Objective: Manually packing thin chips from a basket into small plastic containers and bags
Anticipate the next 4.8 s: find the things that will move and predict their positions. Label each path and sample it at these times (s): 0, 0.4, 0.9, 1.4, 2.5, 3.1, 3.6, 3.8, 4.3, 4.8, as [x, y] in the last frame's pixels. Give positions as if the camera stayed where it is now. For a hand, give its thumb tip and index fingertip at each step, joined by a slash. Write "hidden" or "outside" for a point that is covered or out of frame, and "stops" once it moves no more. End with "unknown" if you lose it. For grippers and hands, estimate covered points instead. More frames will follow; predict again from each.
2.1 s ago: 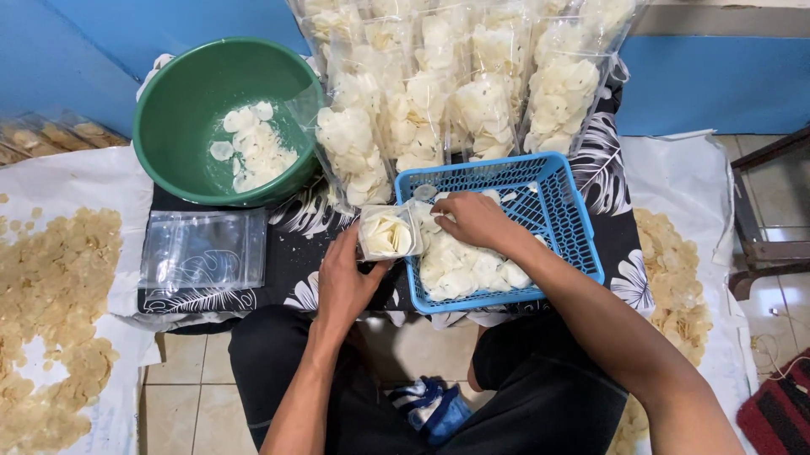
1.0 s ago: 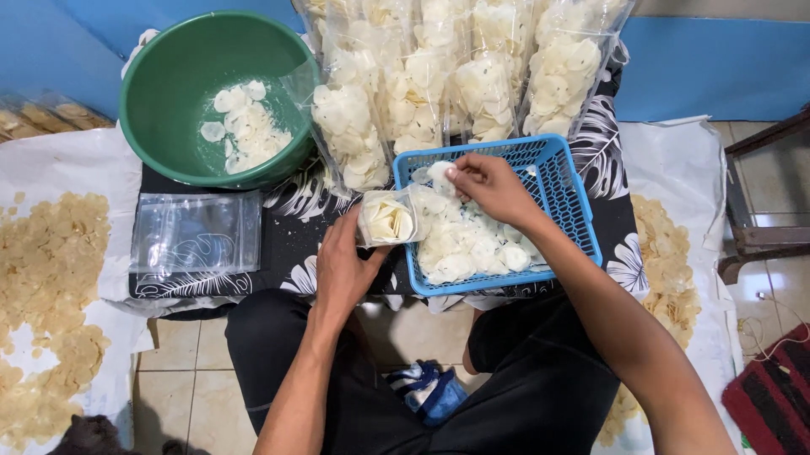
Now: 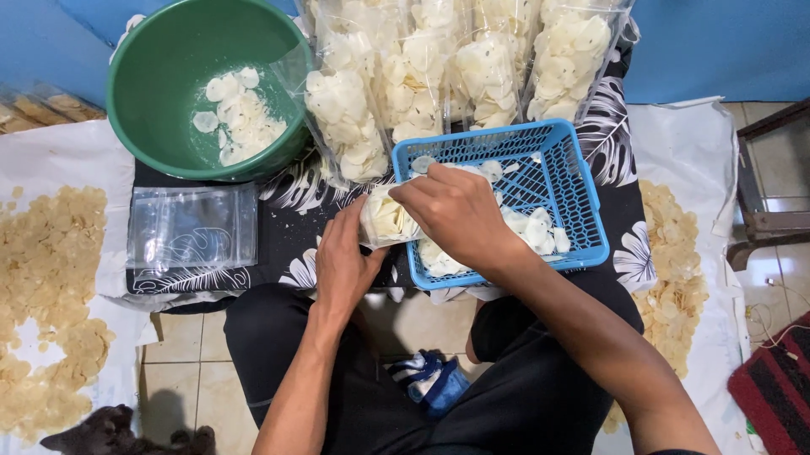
thin round translucent chip: [423, 164] [423, 164] [423, 164] [423, 164] hidden [444, 166] [399, 195] hidden hidden hidden
left hand: [387, 243]/[367, 199] [386, 245]/[369, 198] [379, 244]/[365, 196] [381, 243]/[364, 194] [383, 244]/[366, 196] [381, 248]/[367, 199] [376, 254]/[369, 202] stops
right hand: [398, 191]/[399, 196] [419, 205]/[420, 211] [458, 159]/[447, 151] [438, 196]/[435, 183] [438, 165]/[427, 161] [457, 165]/[451, 158] [401, 207]/[401, 211] [401, 206]/[401, 212] [390, 220]/[389, 225] [403, 214]/[409, 218]

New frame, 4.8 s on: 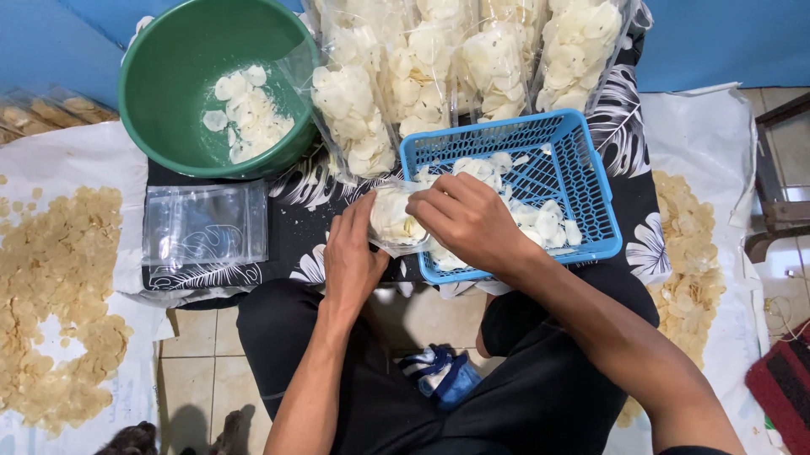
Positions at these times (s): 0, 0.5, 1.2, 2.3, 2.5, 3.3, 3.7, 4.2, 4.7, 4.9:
clear plastic bag filled with chips: [396, 217] [394, 217] [398, 216] [390, 210] [374, 197] [393, 202] [392, 204] [397, 208] [389, 215] [388, 217]
thin white chip: hidden hidden hidden hidden hidden hidden [455, 191] [413, 191] hidden hidden
left hand: [381, 248]/[375, 191] [382, 248]/[375, 192] [383, 247]/[375, 192] [385, 235]/[362, 189] [389, 228]/[355, 188] [393, 234]/[366, 191] [393, 233]/[366, 190] [396, 237]/[370, 191] [387, 245]/[373, 190] [385, 247]/[374, 190]
right hand: [409, 205]/[415, 209] [405, 192]/[406, 199] [415, 195]/[413, 202] [434, 213]/[421, 204] [477, 147]/[470, 136] [466, 189]/[467, 179] [460, 198]/[455, 192] [427, 196]/[417, 199] [390, 196]/[398, 209] [398, 215]/[392, 216]

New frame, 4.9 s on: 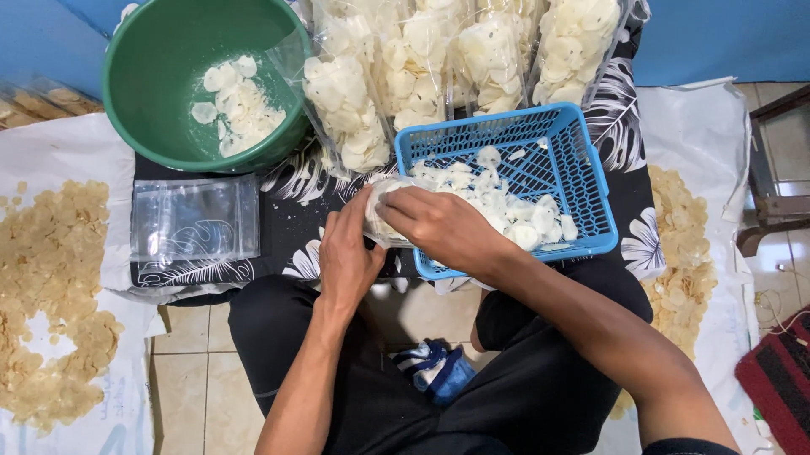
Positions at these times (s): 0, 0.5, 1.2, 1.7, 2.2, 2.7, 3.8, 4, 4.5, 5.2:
clear plastic bag filled with chips: [383, 214] [390, 205] [367, 144] [371, 137] [424, 58] [574, 57] [583, 62] stops
blue plastic basket: [505, 191] [505, 191] [505, 191] [504, 184] [488, 208] [477, 205] [506, 187] [513, 186] [505, 187] [479, 198]
empty clear plastic bag: [196, 219] [196, 219] [196, 219] [196, 219] [196, 219] [196, 219] [196, 219] [196, 219] [206, 207] [447, 151]
left hand: [380, 244]/[369, 186] [378, 235]/[358, 185] [372, 179]/[342, 150] [370, 192]/[348, 171] [418, 132]/[390, 115] [547, 113]/[530, 93] [291, 150]/[268, 130] [224, 172]/[204, 170] [248, 216]/[250, 212] [446, 153]/[433, 167]
right hand: [394, 211]/[387, 212] [423, 212]/[409, 224] [498, 168]/[497, 142] [592, 146]/[591, 111] [585, 179]/[588, 143] [584, 181]/[582, 137] [589, 168]/[609, 145] [594, 168]/[609, 148] [581, 165]/[599, 144] [463, 144]/[452, 113]

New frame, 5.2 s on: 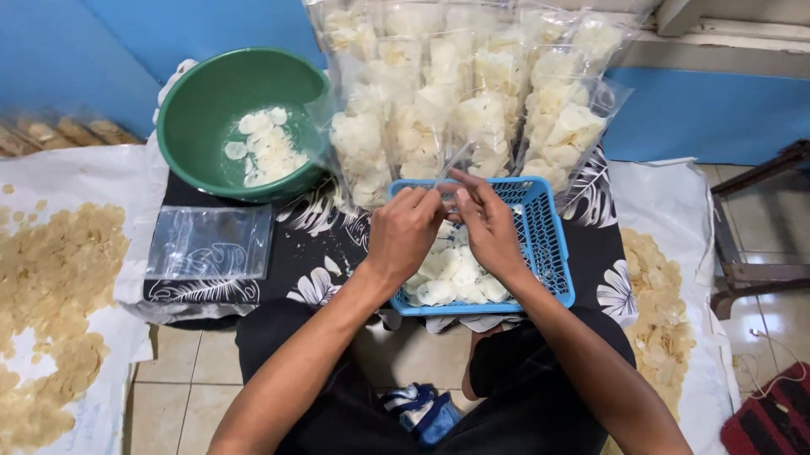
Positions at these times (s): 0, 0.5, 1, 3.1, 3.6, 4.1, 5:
empty clear plastic bag: [445, 200] [441, 211] [444, 203] [480, 238] [472, 240] [469, 223] [432, 210]
left hand: [445, 201]/[433, 212] [432, 210]/[426, 228] [446, 214]/[442, 220] unknown
right hand: [459, 196]/[451, 171] [456, 199]/[453, 202] [455, 196]/[457, 175] [433, 204]/[440, 180] [429, 210]/[435, 190] [462, 207]/[440, 179] [492, 229]/[469, 191]

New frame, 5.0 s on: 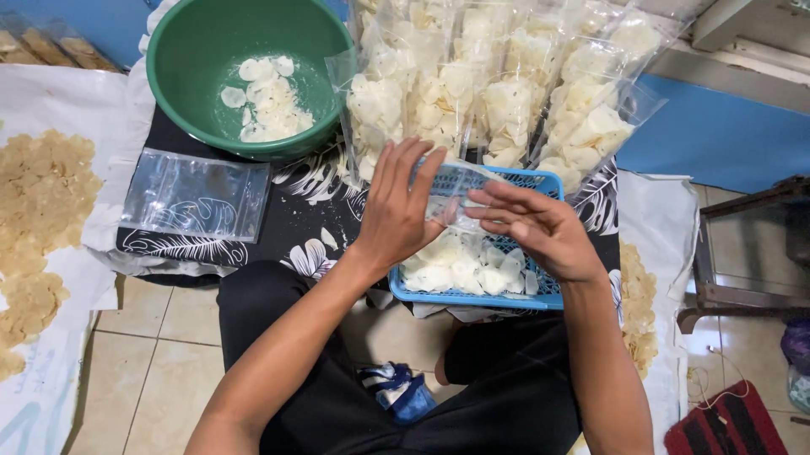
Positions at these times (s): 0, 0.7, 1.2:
empty clear plastic bag: [456, 200] [393, 209] [398, 210]
left hand: [455, 194]/[441, 148] [382, 239]/[390, 163] [388, 241]/[390, 162]
right hand: [518, 226]/[495, 182] [450, 289]/[469, 224] [407, 273]/[408, 224]

